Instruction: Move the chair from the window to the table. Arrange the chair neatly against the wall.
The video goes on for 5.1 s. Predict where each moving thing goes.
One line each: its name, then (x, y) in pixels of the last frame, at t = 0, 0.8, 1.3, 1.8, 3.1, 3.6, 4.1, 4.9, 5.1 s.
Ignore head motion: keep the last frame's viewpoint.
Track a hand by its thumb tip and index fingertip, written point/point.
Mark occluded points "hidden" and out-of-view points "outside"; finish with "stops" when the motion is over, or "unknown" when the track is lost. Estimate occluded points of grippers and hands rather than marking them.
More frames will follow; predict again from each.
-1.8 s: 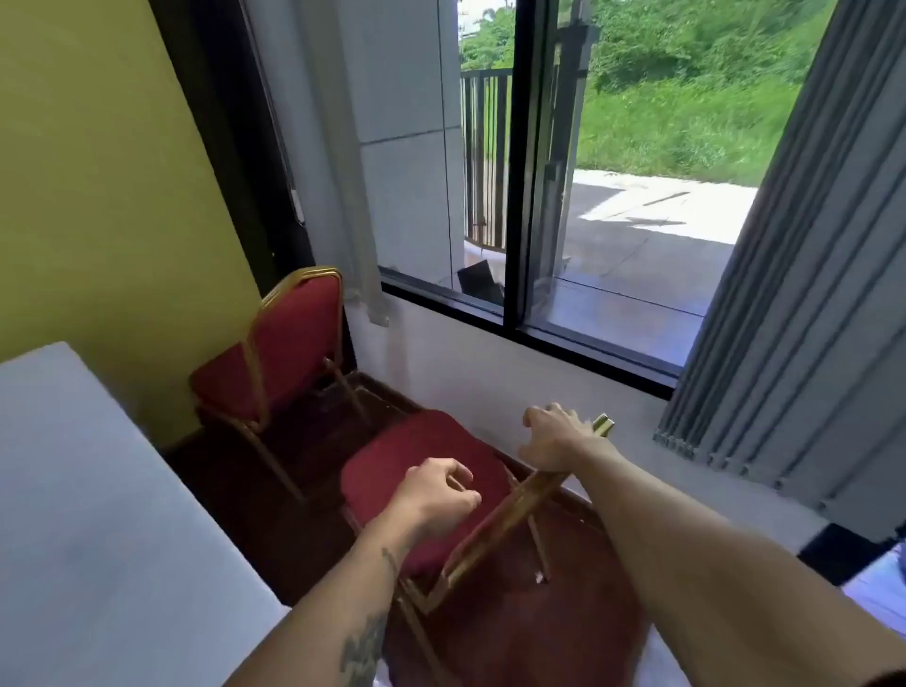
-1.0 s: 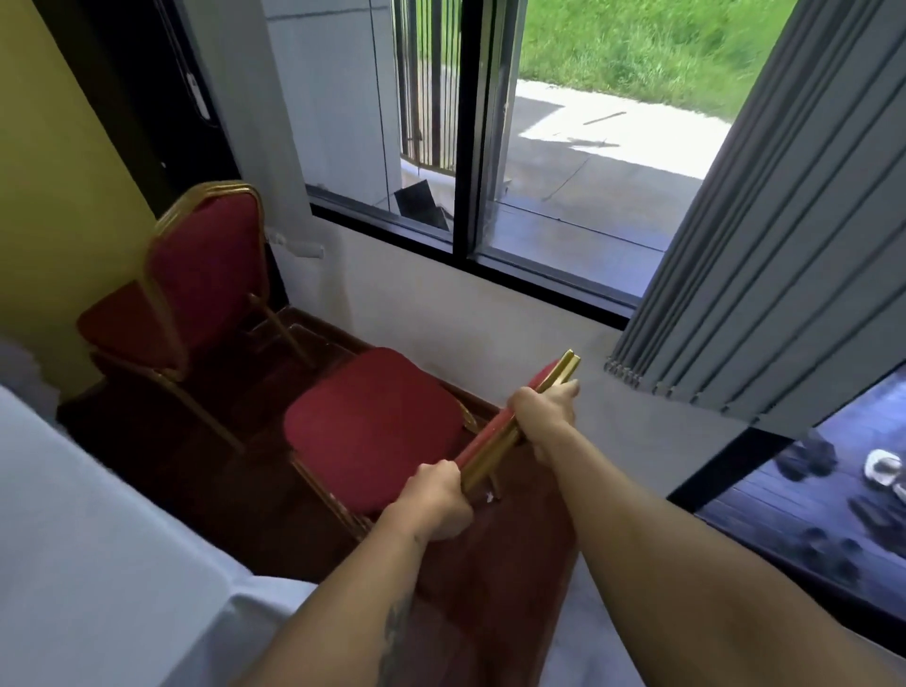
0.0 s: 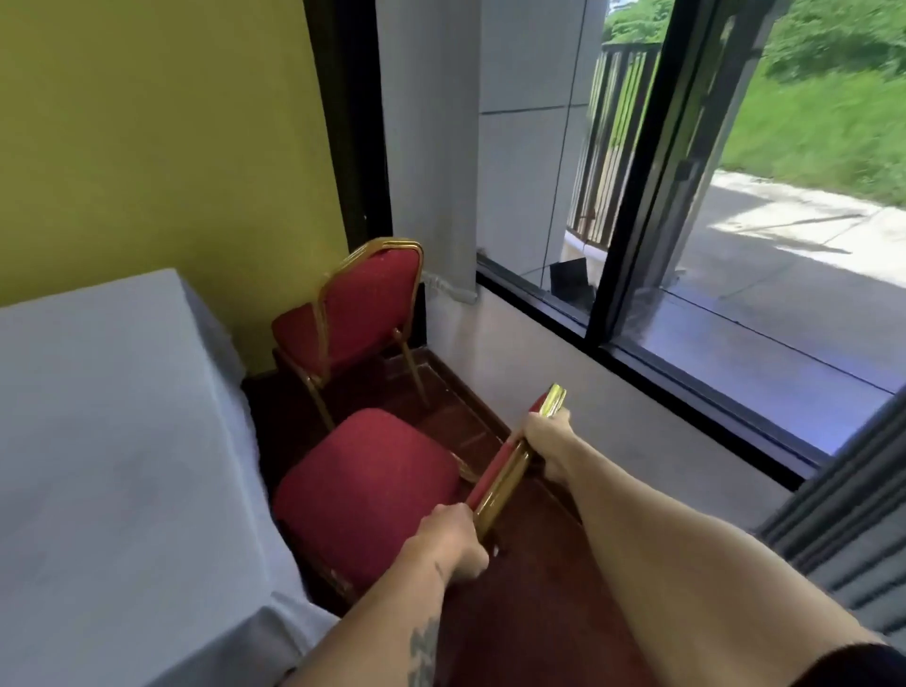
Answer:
red padded chair with gold frame: (418, 496) (400, 462) (402, 427) (386, 429) (321, 401) (334, 395) (328, 372) (319, 338) (319, 338)
red padded chair with gold frame: (354, 319) (354, 319) (354, 319) (354, 319) (354, 319) (354, 319) (347, 334) (342, 350) (344, 354)
left hand: (481, 550)/(472, 532) (471, 487)/(453, 476) (457, 448)/(440, 447) (455, 421)/(432, 418) (370, 400)/(339, 407) (339, 333)/(319, 343) (349, 250)/(343, 247) (359, 276)/(357, 277) (366, 282)/(363, 283)
right hand: (510, 444)/(543, 419) (469, 388)/(486, 364) (441, 362)/(450, 341) (416, 347)/(415, 326) (320, 342)/(316, 324) (326, 298)/(325, 293) (390, 244)/(377, 228) (392, 256)/(375, 260) (400, 260)/(383, 264)

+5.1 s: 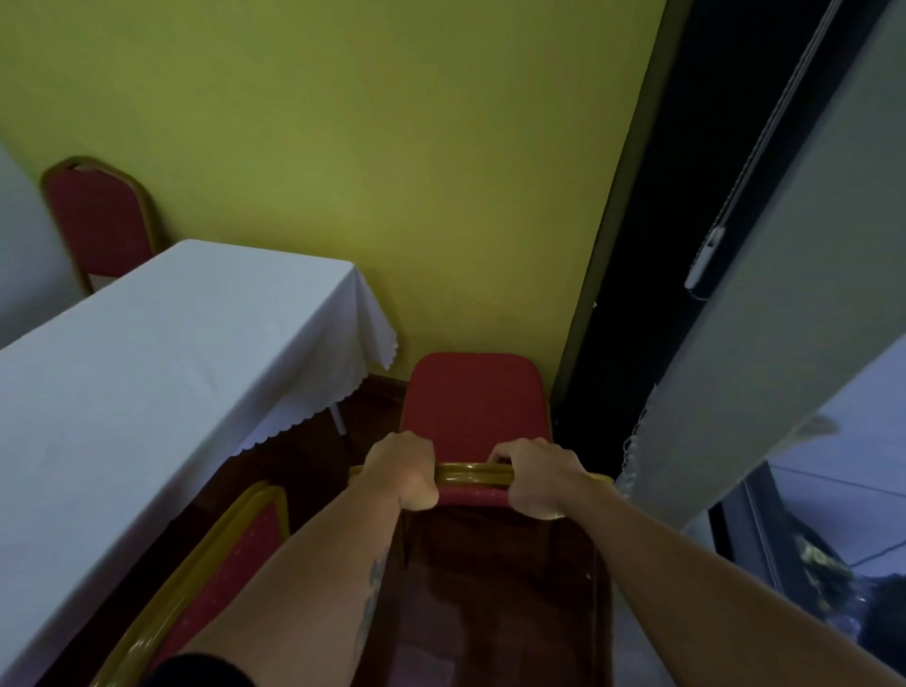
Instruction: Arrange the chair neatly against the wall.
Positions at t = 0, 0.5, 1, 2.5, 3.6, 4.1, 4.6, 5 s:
red padded chair with gold frame: (474, 446) (480, 483) (472, 491) (379, 421) (334, 396) (332, 406) (274, 436) (274, 436)
left hand: (419, 490)/(423, 480) (448, 545)/(447, 532) (430, 567)/(437, 561) (441, 436)/(433, 429) (360, 405)/(359, 381) (319, 428)/(336, 419) (56, 618)/(107, 565) outside
right hand: (511, 491)/(481, 470) (547, 529)/(530, 509) (548, 493)/(562, 506) (459, 351)/(459, 350) (382, 321)/(383, 319) (376, 325)/(392, 324) (214, 429)/(258, 401) outside

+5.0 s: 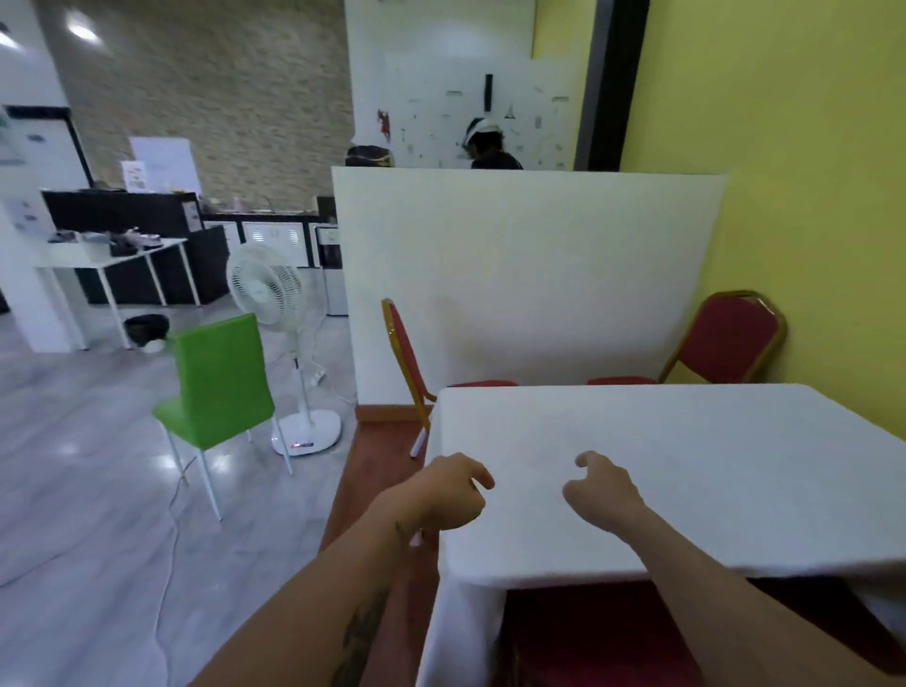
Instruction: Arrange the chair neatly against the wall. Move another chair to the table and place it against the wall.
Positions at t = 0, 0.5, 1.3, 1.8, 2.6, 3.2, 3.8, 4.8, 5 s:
red padded chair with gold frame: (418, 375) (418, 375) (418, 375) (427, 352) (446, 358) (466, 370) (479, 370) (485, 373) (489, 371)
left hand: (467, 499)/(493, 488) (356, 368)/(363, 373) (338, 304)/(352, 286) (373, 298)/(377, 290) (404, 304)/(403, 296) (435, 303)/(443, 294) (457, 301)/(460, 304) (474, 296)/(480, 302) (472, 298)/(482, 302)
right hand: (573, 492)/(578, 463) (441, 385)/(443, 370) (378, 316)/(393, 311) (375, 316)/(388, 319) (388, 318)/(394, 319) (409, 317)/(423, 326) (421, 318)/(434, 322) (436, 310)/(454, 315) (440, 310)/(463, 314)

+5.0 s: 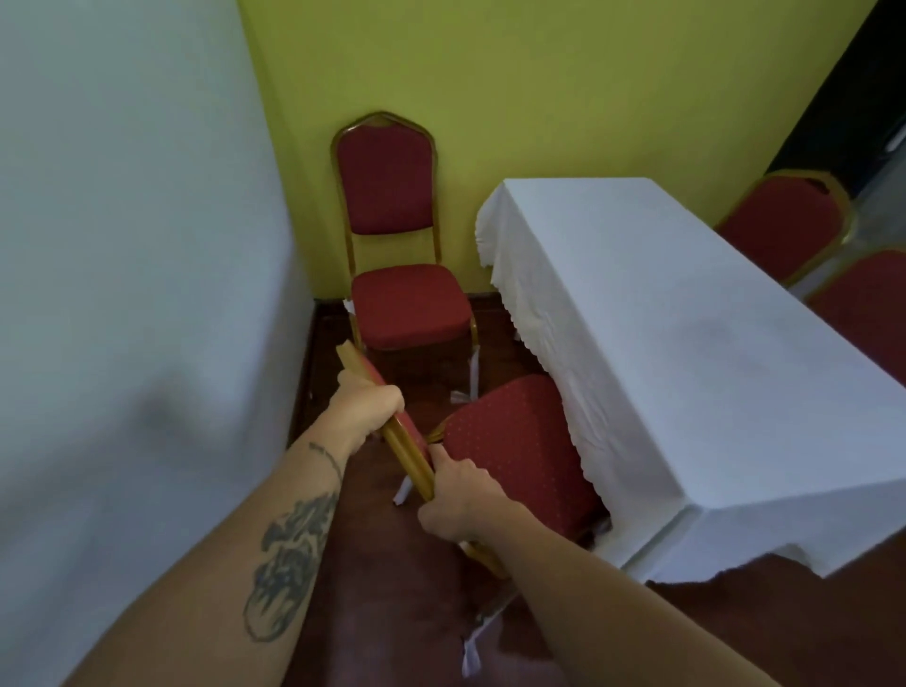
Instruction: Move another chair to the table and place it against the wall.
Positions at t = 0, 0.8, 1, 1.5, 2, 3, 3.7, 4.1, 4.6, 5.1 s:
red padded chair with gold frame: (467, 446) (480, 409) (482, 391) (477, 373) (469, 378) hidden hidden hidden hidden hidden
red padded chair with gold frame: (399, 269) (399, 269) (399, 269) (399, 269) (399, 269) (399, 269) (399, 234) (396, 244) (387, 256) (401, 251)
left hand: (400, 402)/(374, 390) (411, 332)/(396, 316) (426, 315)/(407, 297) (443, 305)/(417, 285) (374, 223)/(378, 222) (315, 133)/(323, 134) (340, 144)/(338, 139) (339, 155)/(340, 151) (328, 175)/(325, 168) (308, 158)/(312, 160)
right hand: (420, 515)/(430, 448) (413, 419)/(441, 379) (420, 398)/(450, 363) (430, 389)/(460, 354) (406, 279)/(424, 257) (357, 135)/(369, 131) (351, 119)/(374, 137) (347, 127)/(385, 139) (322, 140)/(366, 143) (312, 161)/(351, 160)

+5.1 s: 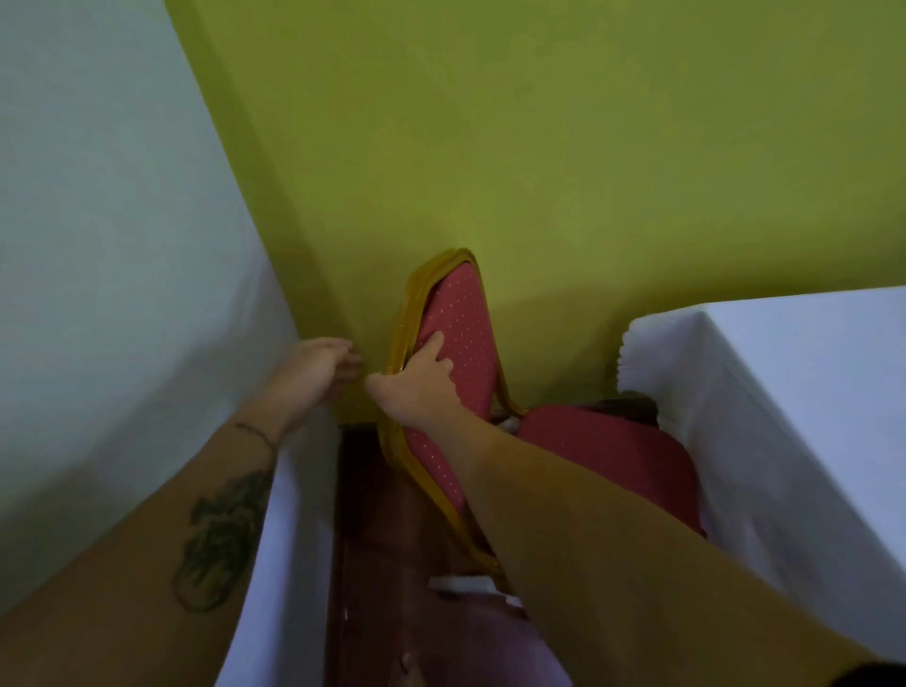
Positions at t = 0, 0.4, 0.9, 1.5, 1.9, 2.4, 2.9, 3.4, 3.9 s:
red padded chair with gold frame: (503, 425) (536, 451) (564, 493) (631, 503) (644, 509) (642, 506) (634, 534) (640, 539) (648, 546)
left hand: (349, 353)/(358, 348) (450, 397)/(445, 381) (519, 463)/(514, 450) (625, 508)/(579, 473) (638, 525)/(588, 485) (637, 508)/(581, 463) (682, 611)/(666, 610) (710, 658)/(660, 628) outside/(665, 663)
right hand: (362, 377)/(442, 334) (399, 467)/(474, 412) (470, 550)/(535, 476) (586, 626)/(599, 553) (625, 649)/(627, 578) (627, 638)/(633, 553) outside outside outside

